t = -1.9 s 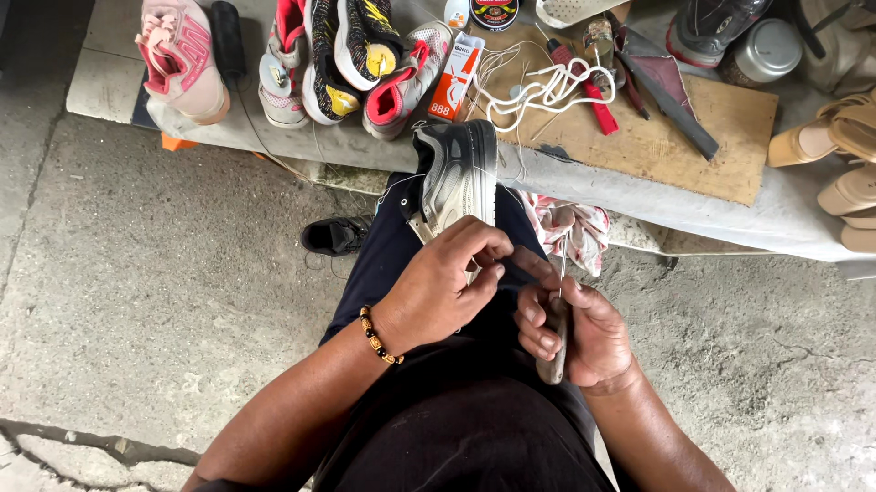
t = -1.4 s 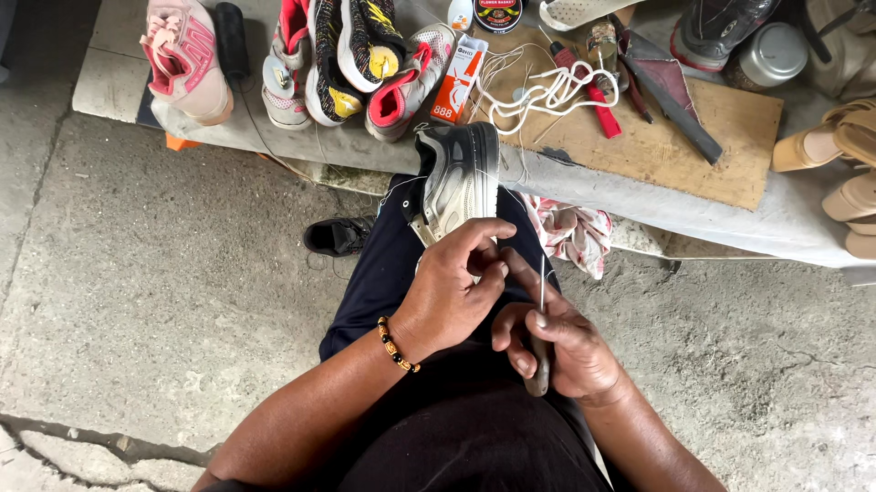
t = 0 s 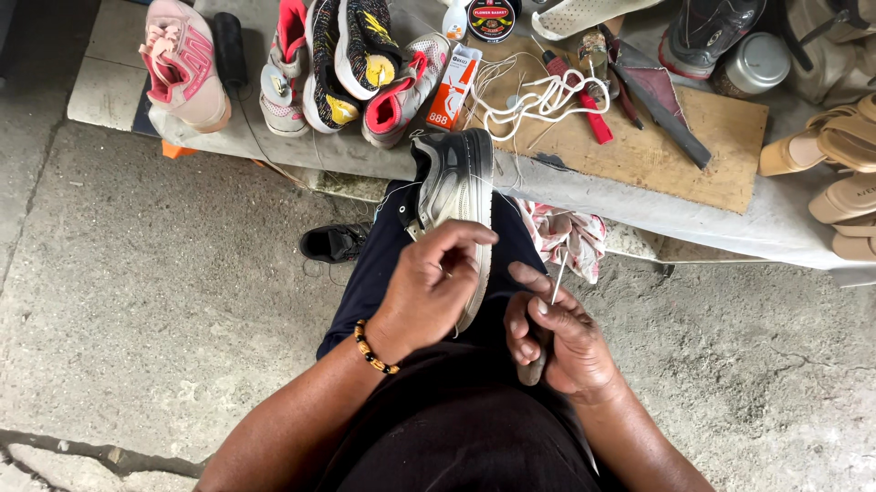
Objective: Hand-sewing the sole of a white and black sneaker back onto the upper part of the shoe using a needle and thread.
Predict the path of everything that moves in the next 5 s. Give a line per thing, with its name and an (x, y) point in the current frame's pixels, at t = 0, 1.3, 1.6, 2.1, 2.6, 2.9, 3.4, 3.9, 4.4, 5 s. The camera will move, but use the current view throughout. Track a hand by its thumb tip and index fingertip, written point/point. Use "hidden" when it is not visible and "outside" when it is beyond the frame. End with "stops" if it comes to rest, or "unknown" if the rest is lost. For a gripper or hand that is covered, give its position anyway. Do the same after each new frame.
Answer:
white and black sneaker: (457, 212) (488, 216) (488, 212) (488, 209) (493, 213) (486, 214) (484, 215) (482, 211) (481, 215) (485, 220)
wooden-handled sewing awl: (542, 332) (550, 227) (547, 204) (546, 202) (539, 187) (531, 175) (526, 180) (521, 184) (516, 187) (520, 180)
thin white sewing thread: (485, 182) (510, 194) (510, 194) (510, 194) (510, 194) (510, 194) (510, 194) (482, 179) (445, 160) (558, 275)
left hand: (466, 263)/(494, 234) (513, 208)/(492, 191) (501, 201)/(494, 191) (500, 199)/(493, 189) (497, 207)/(491, 196) (491, 204)/(492, 189) (483, 201)/(489, 186) (443, 158)/(460, 159) (431, 149)/(434, 153) (462, 205)/(480, 196)
right hand: (536, 307)/(515, 271) (546, 231)/(530, 200) (544, 204)/(525, 181) (546, 202)/(526, 180) (555, 186)/(528, 172) (547, 178)/(517, 175) (535, 180)/(511, 177) (539, 184)/(514, 176) (523, 181)/(525, 188) (514, 176)/(535, 189)

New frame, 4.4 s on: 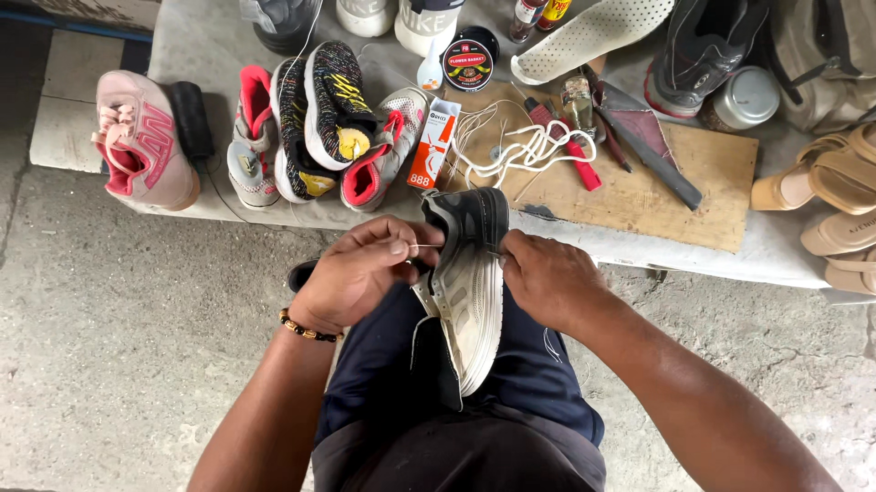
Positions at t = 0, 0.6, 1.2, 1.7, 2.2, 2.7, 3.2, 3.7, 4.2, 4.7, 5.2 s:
wooden-handled sewing awl: (501, 257) (504, 254) (547, 253) (516, 268) (521, 261) (669, 311) (524, 256) (543, 282) (571, 320) (510, 264) (561, 287)
thin white sewing thread: (426, 246) (549, 333) (510, 252) (497, 256) (496, 253) (506, 257) (477, 250) (495, 249) (527, 267) (498, 255) (511, 245)
left hand: (409, 247)/(413, 249) (447, 268)/(464, 258) (466, 256)/(468, 250) (327, 186)/(320, 186) (440, 241)/(437, 232) (461, 248)/(440, 260) (413, 233)/(407, 255) (415, 229)/(403, 251) (424, 253)/(426, 240) (421, 241)/(402, 236) (437, 240)/(426, 227)
right hand: (508, 253)/(510, 254) (498, 254)/(520, 261) (522, 249)/(534, 257) (494, 278)/(506, 277) (521, 260)/(509, 252) (741, 277)/(698, 250) (519, 272)/(514, 229) (585, 277)/(590, 255) (602, 268)/(609, 300) (470, 268)/(513, 273) (566, 243)/(560, 238)

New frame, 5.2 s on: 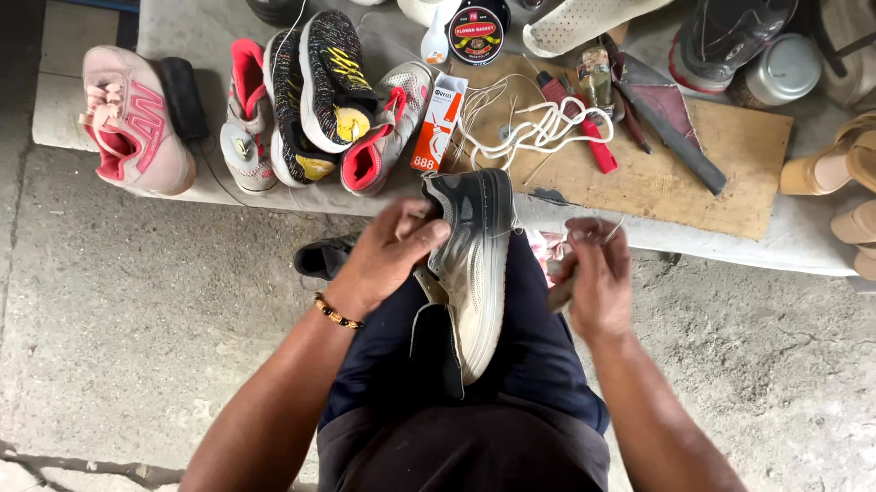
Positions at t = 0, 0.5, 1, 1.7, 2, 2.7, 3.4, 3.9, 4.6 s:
white and black sneaker: (471, 273) (473, 278) (468, 306) (468, 308) (467, 310) (465, 319) (465, 316) (466, 312) (464, 320)
wooden-handled sewing awl: (572, 277) (562, 270) (546, 296) (540, 297) (545, 303) (537, 314) (528, 302) (498, 280) (498, 281)
thin white sewing thread: (520, 232) (516, 263) stops
left hand: (442, 227)/(431, 212) (481, 267)/(475, 245) (478, 284)/(469, 274) (485, 289)/(472, 276) (485, 290)/(470, 278) (481, 300)/(473, 287) (479, 298)/(470, 288) (477, 304)/(473, 296) (479, 301)/(454, 269)
right hand: (580, 231)/(573, 225) (549, 272)/(544, 239) (542, 306)/(527, 274) (534, 302)/(518, 270) (536, 305)/(523, 277) (530, 315)/(510, 284) (532, 307)/(507, 283) (530, 292)/(502, 283) (519, 291)/(489, 276)

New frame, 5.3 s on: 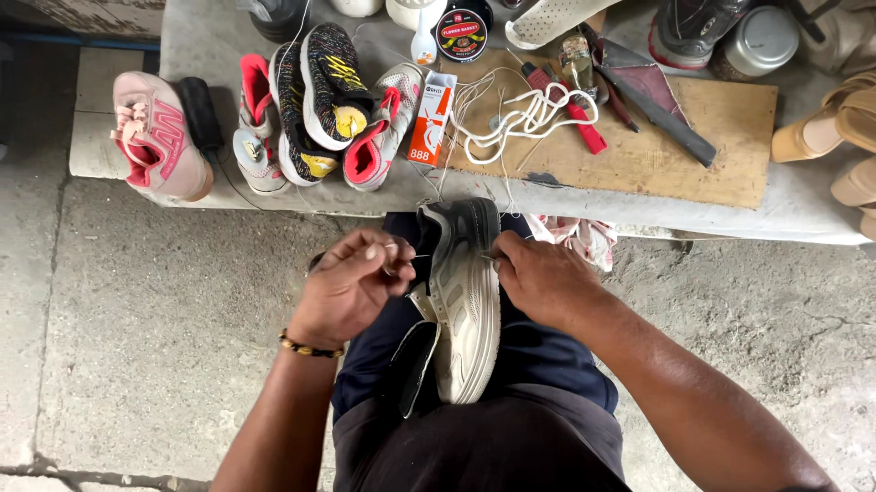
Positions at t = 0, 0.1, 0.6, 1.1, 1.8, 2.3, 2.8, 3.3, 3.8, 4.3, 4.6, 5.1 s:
wooden-handled sewing awl: (493, 258) (494, 256) (518, 275) (543, 295) (508, 250) (526, 258) (521, 256) (516, 254) (519, 264) (504, 266) (566, 277) (531, 291)
thin white sewing thread: (422, 257) (423, 253) (508, 194) (506, 248) (491, 249) (496, 248) (517, 245) (505, 245) (502, 252) (491, 256) (513, 243) (513, 245)
left hand: (378, 252)/(390, 250) (408, 245)/(415, 237) (456, 266)/(461, 263) (460, 261)/(460, 269) (386, 244)/(377, 235) (424, 241)/(436, 228) (426, 242)/(446, 231) (429, 245)/(447, 235) (430, 250)/(435, 250) (405, 229)/(382, 251) (434, 240)/(430, 234) (475, 280)/(469, 267)
right hand: (499, 263)/(504, 261) (495, 261)/(501, 260) (494, 259)/(514, 260) (530, 247)/(528, 267) (518, 255)/(506, 244) (520, 261)/(509, 252) unknown

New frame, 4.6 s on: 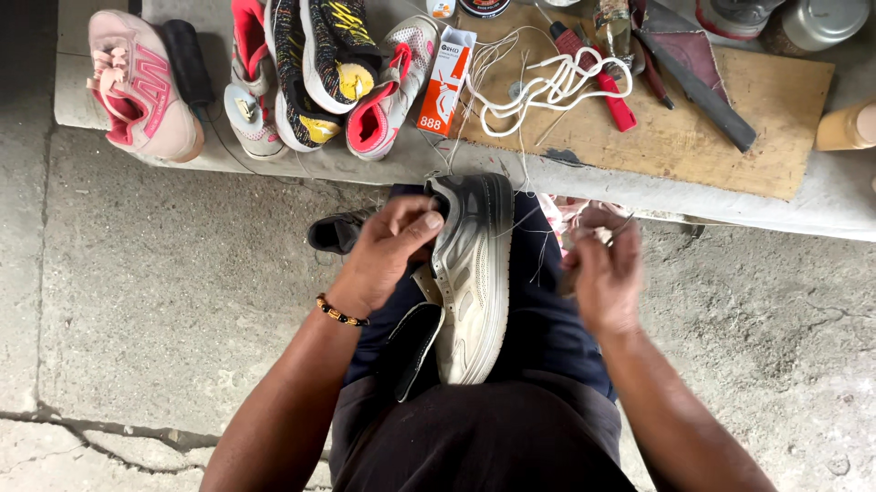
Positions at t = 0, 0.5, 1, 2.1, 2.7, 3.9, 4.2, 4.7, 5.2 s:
wooden-handled sewing awl: (580, 267) (543, 281) (541, 279) hidden (507, 247) (529, 253) (535, 257) (578, 303) (645, 308)
thin white sewing thread: (527, 228) (526, 231) (526, 231) (526, 231) (524, 177) (507, 237) (507, 242) (532, 258) (537, 250)
left hand: (442, 220)/(437, 212) (483, 265)/(477, 251) (481, 263)/(475, 252) (471, 271)/(470, 254) (423, 232)/(434, 223) (365, 212)/(365, 197) (389, 218)/(391, 200) (430, 223)/(442, 203) (541, 244)/(535, 250)
right hand: (573, 232)/(575, 224) (537, 278)/(518, 246) (535, 278)/(513, 251) (520, 254)/(502, 249) (507, 255)/(518, 254) (527, 260)/(518, 248) (529, 258)/(515, 248) (564, 278)/(542, 285) (674, 285)/(638, 242)

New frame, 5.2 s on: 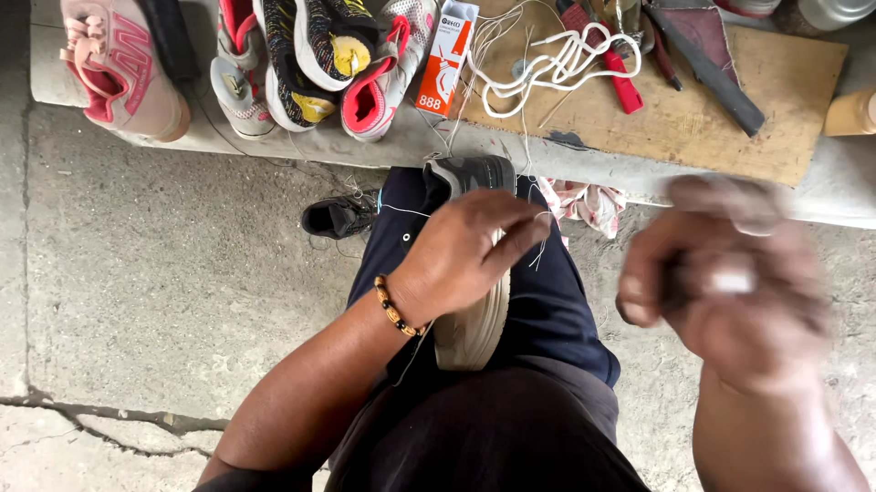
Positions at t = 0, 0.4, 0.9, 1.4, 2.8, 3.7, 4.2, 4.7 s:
wooden-handled sewing awl: (657, 294) (552, 248) (554, 261) (557, 272) (588, 268) (543, 267) (525, 248) (499, 239)
thin white sewing thread: (543, 232) (524, 190) (552, 205) (523, 220) (545, 216) stops
left hand: (546, 226)/(539, 232) (523, 141)/(539, 113) (424, 193)/(435, 207) (402, 215)/(383, 247) (472, 240)/(472, 221) (477, 261)/(476, 245) (479, 260)/(477, 248) (481, 262)/(477, 254)
right hand: (689, 271)/(653, 224) (538, 223)/(530, 228) (584, 214)/(597, 186) (559, 233)/(557, 264) (568, 256)/(544, 242) (545, 268)/(519, 239) (553, 262)/(523, 244) (534, 252)/(511, 244)

